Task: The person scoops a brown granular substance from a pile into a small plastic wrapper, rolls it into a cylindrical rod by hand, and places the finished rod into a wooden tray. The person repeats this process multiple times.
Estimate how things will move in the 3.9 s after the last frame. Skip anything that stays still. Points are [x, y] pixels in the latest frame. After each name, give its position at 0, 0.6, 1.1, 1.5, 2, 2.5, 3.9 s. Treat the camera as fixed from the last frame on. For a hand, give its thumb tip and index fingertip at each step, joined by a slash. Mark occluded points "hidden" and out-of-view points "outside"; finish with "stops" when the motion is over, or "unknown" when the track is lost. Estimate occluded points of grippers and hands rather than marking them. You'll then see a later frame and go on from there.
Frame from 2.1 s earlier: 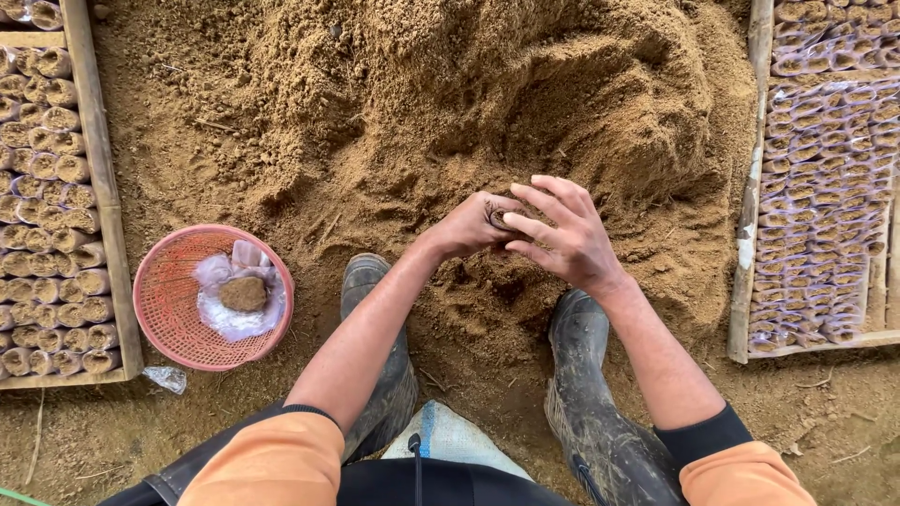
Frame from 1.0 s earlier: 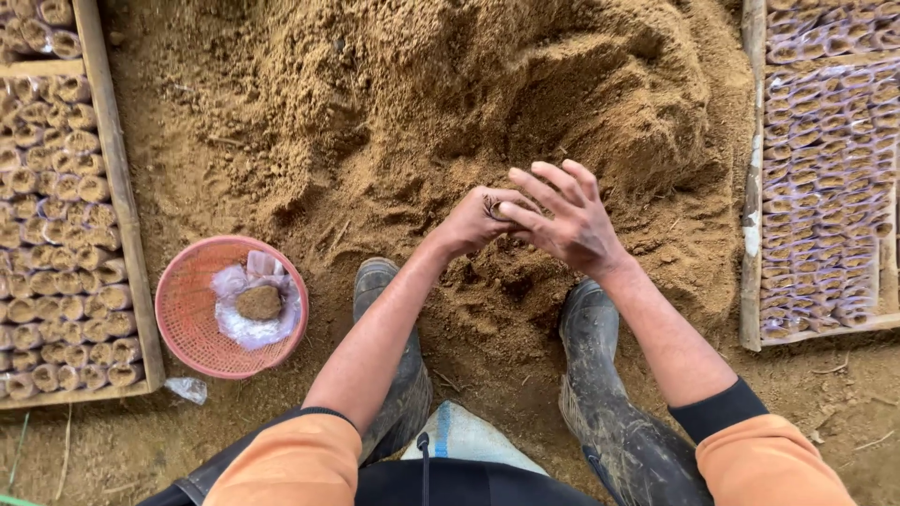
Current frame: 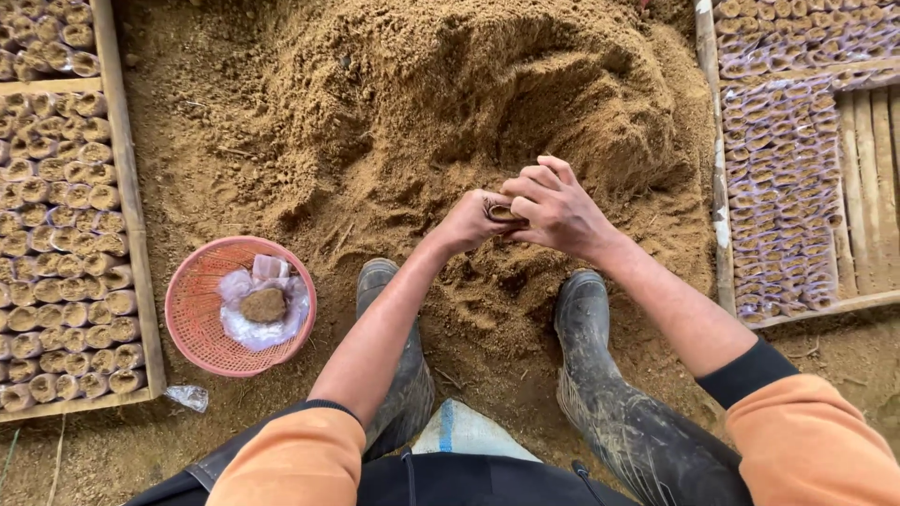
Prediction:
small soil-filled plastic wrapper: [502, 214] [500, 210] [497, 207] [508, 222] [524, 227] [580, 209] [818, 247]
left hand: [521, 234]/[526, 219] [517, 224]/[524, 214] [522, 225]/[526, 213] [532, 238]/[540, 222] [540, 256]/[554, 198] [576, 246]/[603, 149] [748, 295]/[746, 245]
right hand: [502, 240]/[520, 213] [509, 238]/[506, 206] [516, 241]/[497, 211] [520, 256]/[493, 222] [628, 286]/[613, 200] [589, 230]/[595, 185] [804, 251]/[800, 235]

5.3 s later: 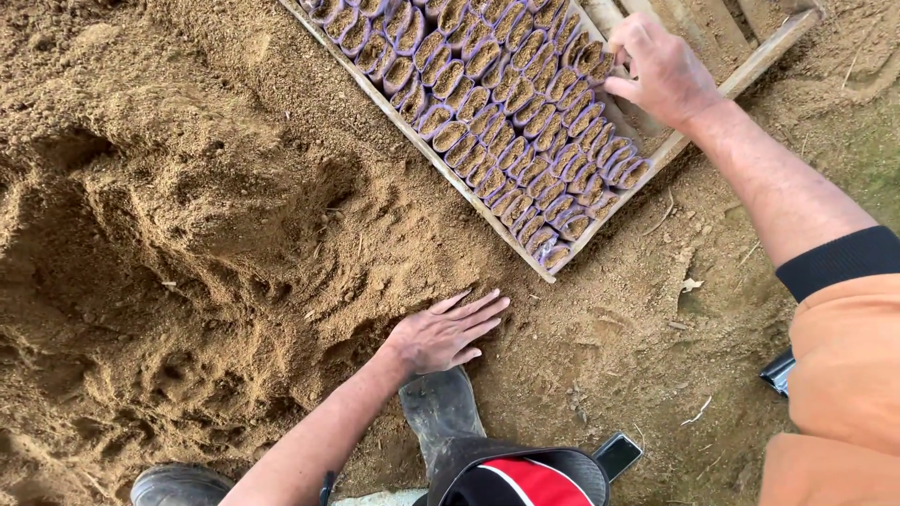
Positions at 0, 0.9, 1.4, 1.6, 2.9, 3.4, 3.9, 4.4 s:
left hand: [480, 354]/[505, 316] [480, 352]/[504, 318] [478, 352]/[502, 320] [479, 353]/[503, 320] outside/[115, 493] [197, 461]/[141, 421] [167, 438]/[165, 401] outside/[144, 420]
right hand: [604, 83]/[613, 44] [607, 82]/[605, 28] [607, 77]/[619, 57] [606, 73]/[610, 65] [168, 464]/[119, 421] [271, 343]/[233, 346] [154, 393]/[116, 362] [241, 407]/[147, 410]

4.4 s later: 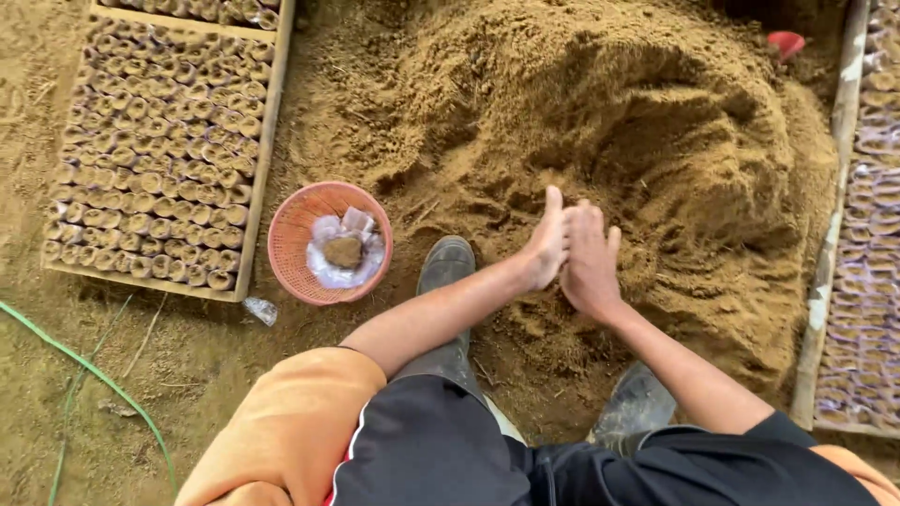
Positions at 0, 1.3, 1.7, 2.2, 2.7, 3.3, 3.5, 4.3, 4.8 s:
small translucent plastic wrapper: hidden hidden hidden hidden [338, 242] [340, 251] [340, 251] [361, 235] [441, 189]
left hand: [551, 183]/[584, 210] [343, 243]/[342, 236] [346, 267]/[345, 272] [329, 256]/[337, 244] [337, 260]/[327, 225] [337, 255]/[329, 239] [324, 250]/[326, 237] [352, 232]/[349, 231] [442, 188]/[441, 162]
right hand: [580, 263]/[572, 208] [528, 251]/[536, 205] [531, 252]/[535, 204] [529, 252]/[535, 205] [529, 251]/[535, 205] [529, 252]/[535, 205] [529, 252]/[535, 205] [535, 246]/[542, 209] [591, 228]/[590, 198]

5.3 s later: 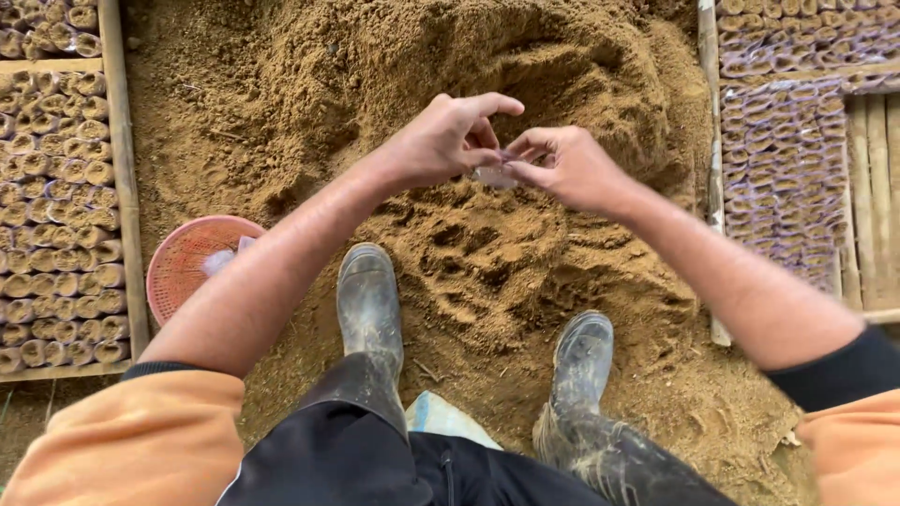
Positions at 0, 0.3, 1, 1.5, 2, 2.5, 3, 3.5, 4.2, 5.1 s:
small translucent plastic wrapper: [496, 171] [510, 122] [502, 168] [476, 166] [467, 170] [408, 186] [458, 208] [482, 224] [454, 221] [461, 218]
left hand: [495, 162]/[517, 114] [478, 111]/[476, 103] [500, 165]/[482, 132] [480, 164]/[458, 126] [457, 154]/[449, 124] [408, 163]/[433, 144] [465, 213]/[482, 183] [494, 254]/[489, 242] [459, 259]/[444, 245] [479, 256]/[457, 244]
right hand: [511, 173]/[504, 169] [526, 123]/[523, 126] [502, 170]/[500, 160] [484, 167]/[482, 169] [459, 205]/[475, 167] [449, 239]/[476, 186] [487, 217]/[488, 199] [501, 215]/[483, 191] [483, 257]/[496, 194] [503, 250]/[460, 191]

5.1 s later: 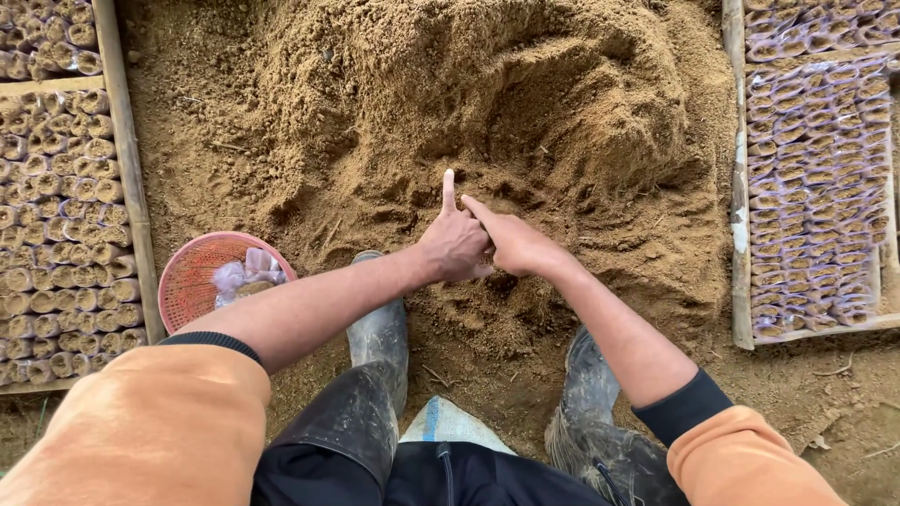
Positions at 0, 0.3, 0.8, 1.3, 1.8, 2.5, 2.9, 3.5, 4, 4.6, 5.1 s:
left hand: [486, 262]/[464, 250] [481, 266]/[457, 254] [478, 263]/[466, 247] [473, 260]/[460, 250] [470, 261]/[460, 244] [473, 253]/[462, 244] [471, 247]/[471, 238] [474, 250]/[469, 234] [475, 246]/[457, 236] [473, 247]/[457, 239] [465, 251]/[448, 244]
right hand: [509, 261]/[464, 199] [505, 212]/[485, 170] [498, 233]/[494, 211] [508, 228]/[475, 186] [514, 242]/[503, 229] [493, 229]/[469, 193] [527, 209]/[519, 178] [506, 216]/[497, 181] [504, 210]/[477, 173] [484, 235]/[469, 191] [487, 235]/[476, 184]

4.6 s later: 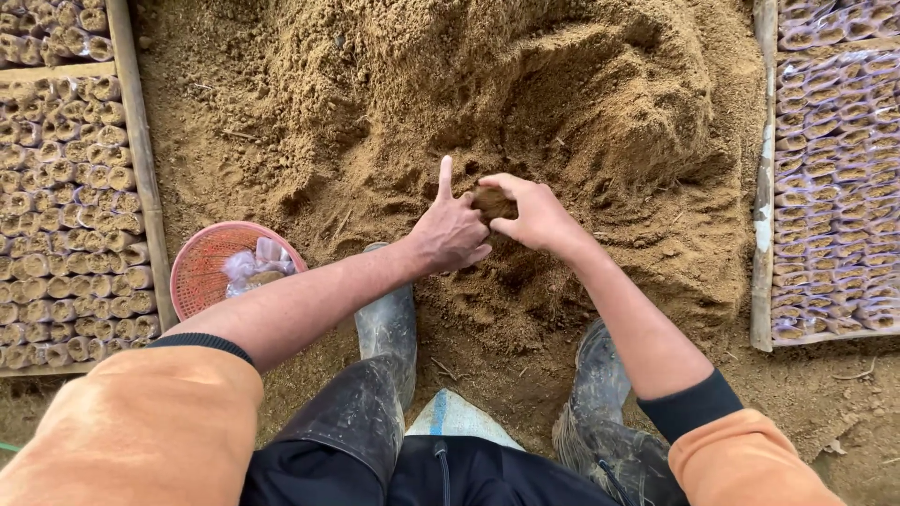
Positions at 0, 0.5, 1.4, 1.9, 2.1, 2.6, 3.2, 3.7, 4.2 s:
small translucent plastic wrapper: [475, 208] [476, 210] [469, 209] [471, 211] [473, 210] [476, 207] [482, 196] [487, 185] [497, 191]
left hand: [483, 242]/[467, 233] [475, 246]/[458, 238] [468, 243]/[458, 234] [473, 245]/[464, 231] [476, 231]/[469, 224] [469, 244]/[460, 231] [481, 226]/[474, 214] [474, 214]/[499, 158] [518, 221]/[531, 192]
right hand: [495, 229]/[480, 184] [497, 229]/[488, 177] [492, 223]/[483, 170] [494, 225]/[476, 187] [505, 244]/[460, 190] [503, 234]/[500, 207] [508, 239]/[475, 176] [506, 194]/[498, 156] [520, 202]/[509, 186]

